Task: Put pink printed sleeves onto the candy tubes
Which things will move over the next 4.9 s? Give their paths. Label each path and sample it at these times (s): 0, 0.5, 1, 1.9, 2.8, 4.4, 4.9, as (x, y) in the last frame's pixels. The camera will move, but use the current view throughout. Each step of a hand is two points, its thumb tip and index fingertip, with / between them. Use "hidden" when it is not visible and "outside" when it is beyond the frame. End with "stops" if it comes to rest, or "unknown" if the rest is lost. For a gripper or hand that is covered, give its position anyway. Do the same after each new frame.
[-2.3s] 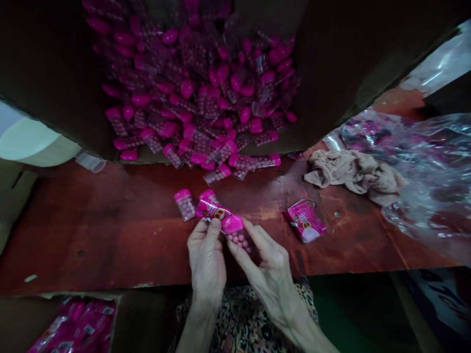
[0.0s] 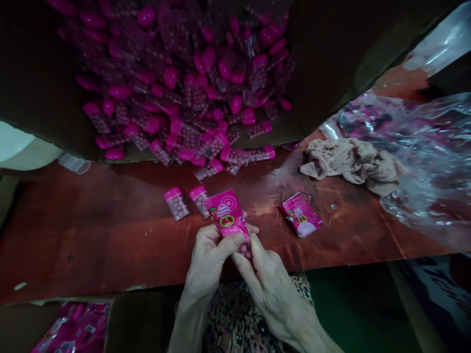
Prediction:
clear candy tube with pink cap: (238, 242) (240, 240) (238, 241) (235, 242) (227, 239) (220, 240) hidden
pink printed sleeve: (227, 214) (226, 213) (224, 214) (223, 217) (216, 218) (212, 230) hidden
left hand: (244, 233)/(252, 227) (233, 223)/(250, 221) (230, 227)/(246, 223) (222, 229)/(244, 226) (215, 222)/(232, 218) (215, 230)/(240, 237) unknown
right hand: (240, 249)/(232, 244) (236, 248)/(231, 251) (231, 248)/(228, 257) (229, 249)/(225, 258) (226, 250)/(221, 253) (220, 247)/(210, 249) (308, 204)/(301, 201)

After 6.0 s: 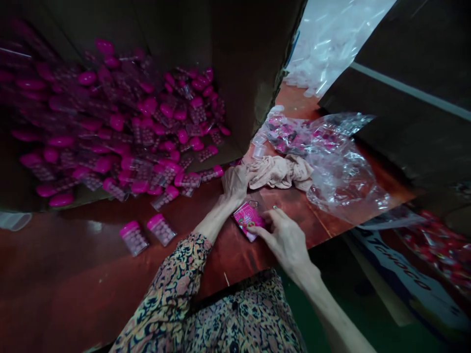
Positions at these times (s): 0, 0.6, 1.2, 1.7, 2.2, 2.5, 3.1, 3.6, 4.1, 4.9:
clear candy tube with pink cap: (161, 230) (161, 230) (161, 230) (161, 230) (161, 228) (176, 233) (173, 256) (182, 247) stops
pink printed sleeve: (249, 221) (247, 221) (218, 231) (185, 245) (126, 271) (118, 264) (139, 249) (148, 238) (159, 234) (158, 236)
left hand: (256, 171)/(253, 176) (242, 217)/(243, 211) (220, 224)/(220, 223) (183, 243)/(185, 238) (114, 264)/(118, 264) (99, 259)/(108, 261) (120, 246)/(129, 246) (151, 242)/(146, 235) (163, 240)/(163, 230) (164, 240)/(172, 232)
right hand: (254, 216)/(263, 218) (251, 217)/(252, 223) (225, 229)/(227, 232) (193, 242)/(192, 249) (161, 232)/(167, 227) (163, 243)/(170, 241) (157, 272)/(170, 265) (167, 260)/(178, 254) (174, 262)/(179, 256) (175, 261)/(177, 254)

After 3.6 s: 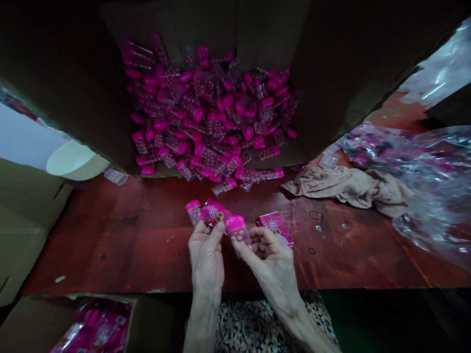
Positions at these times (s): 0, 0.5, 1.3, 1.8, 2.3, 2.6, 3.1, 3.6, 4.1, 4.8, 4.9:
clear candy tube with pink cap: (239, 234) (240, 235) (240, 237) (245, 243) (241, 247) (244, 248) (244, 243) (234, 245) (238, 241) stops
pink printed sleeve: (216, 216) (225, 215) (226, 216) (230, 216) (228, 220) (231, 222) (235, 221) (221, 224) (230, 226) (231, 228) (232, 229)
left hand: (224, 220)/(216, 212) (234, 221)/(230, 213) (236, 222)/(239, 217) (240, 223)/(248, 223) (235, 227)/(241, 225) (243, 233)/(248, 233) (239, 231)/(248, 228) (227, 231)/(234, 231) (235, 234)/(246, 235) (241, 238)/(248, 245) (242, 244)/(248, 251)
right hand: (235, 240)/(242, 238) (240, 244)/(242, 240) (239, 244)/(240, 238) (242, 245)/(245, 241) (240, 247)/(241, 247) (242, 249)/(246, 246) (242, 246)/(235, 255) (234, 248)/(232, 262) (240, 243)/(240, 259) (243, 245)/(239, 265) (242, 244)/(238, 267)

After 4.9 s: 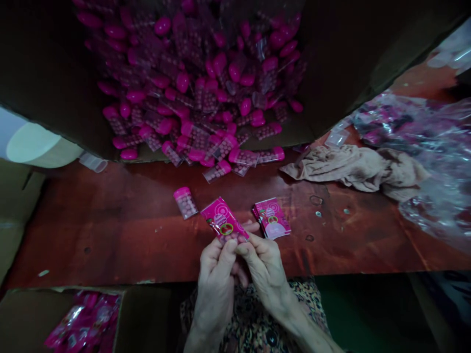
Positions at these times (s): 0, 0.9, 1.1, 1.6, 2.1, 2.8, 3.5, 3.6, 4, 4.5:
clear candy tube with pink cap: (185, 203) (185, 203) (185, 203) (185, 203) (185, 203) (185, 203) (186, 202) (188, 202) (204, 217) (211, 229)
pink printed sleeve: (272, 219) (272, 219) (272, 219) (277, 215) (282, 216) (239, 228) (169, 227) (159, 227) (153, 225) (179, 213)
right hand: (234, 238)/(230, 261) (297, 190)/(298, 190) (275, 216)/(285, 225) (284, 214)/(287, 214) (299, 210)/(291, 207) (244, 226)/(243, 237) (188, 203)/(188, 215) (182, 204)/(187, 199) (191, 226)/(196, 214) (203, 234)/(205, 219)

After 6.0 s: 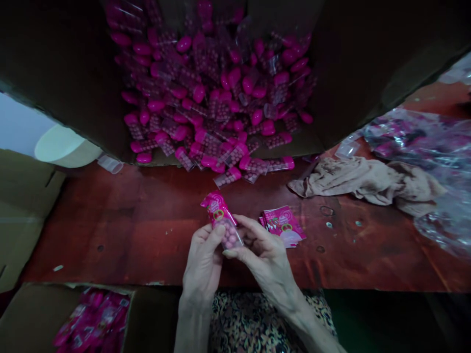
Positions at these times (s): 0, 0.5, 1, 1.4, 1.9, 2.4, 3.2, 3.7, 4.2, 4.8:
clear candy tube with pink cap: (228, 233) (186, 246) hidden hidden hidden hidden hidden hidden hidden hidden
pink printed sleeve: (219, 215) (180, 239) hidden hidden hidden hidden hidden hidden hidden hidden
clear candy tube with pink cap: (227, 177) (227, 177) (227, 177) (227, 177) (227, 177) (227, 177) (231, 201) (227, 212) (224, 225) (236, 222)
pink printed sleeve: (284, 226) (284, 226) (284, 226) (280, 227) (276, 238) (238, 228) (193, 214) (190, 212) (204, 208) (214, 198)
left hand: (227, 223)/(230, 225) (198, 245)/(205, 244) (158, 266)/(166, 257) (275, 241)/(280, 232) (287, 228)/(282, 219) (232, 214)/(230, 217) (179, 203)/(179, 208) (173, 199)/(175, 205) (186, 197)/(197, 198) (220, 196)/(218, 191)
right hand: (228, 246)/(231, 219) (222, 251)/(226, 234) (311, 199)/(310, 198) (292, 223)/(291, 237) (282, 233)/(277, 232) (243, 223)/(240, 239) (227, 213)/(223, 205) (228, 223)/(228, 208) (230, 234)/(223, 221) (238, 235)/(238, 215)

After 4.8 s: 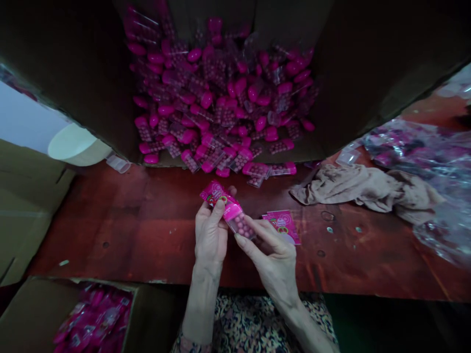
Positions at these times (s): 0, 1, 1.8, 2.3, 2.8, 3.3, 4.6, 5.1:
clear candy tube with pink cap: (240, 223) (244, 229) (240, 237) (239, 239) (240, 238) (239, 240) hidden hidden
pink printed sleeve: (219, 199) (225, 207) (219, 217) (218, 220) (218, 222) (218, 227) hidden hidden
left hand: (225, 197)/(223, 192) (237, 217)/(238, 219) (232, 224)/(238, 229) (227, 228)/(237, 231) (231, 231)/(238, 235) (231, 237)/(235, 240) unknown
right hand: (241, 235)/(242, 216) (244, 239)/(243, 220) (240, 250)/(241, 224) (243, 250)/(241, 225) (239, 250)/(240, 222) (239, 251)/(237, 223) (327, 193)/(322, 193) (291, 226)/(293, 240)

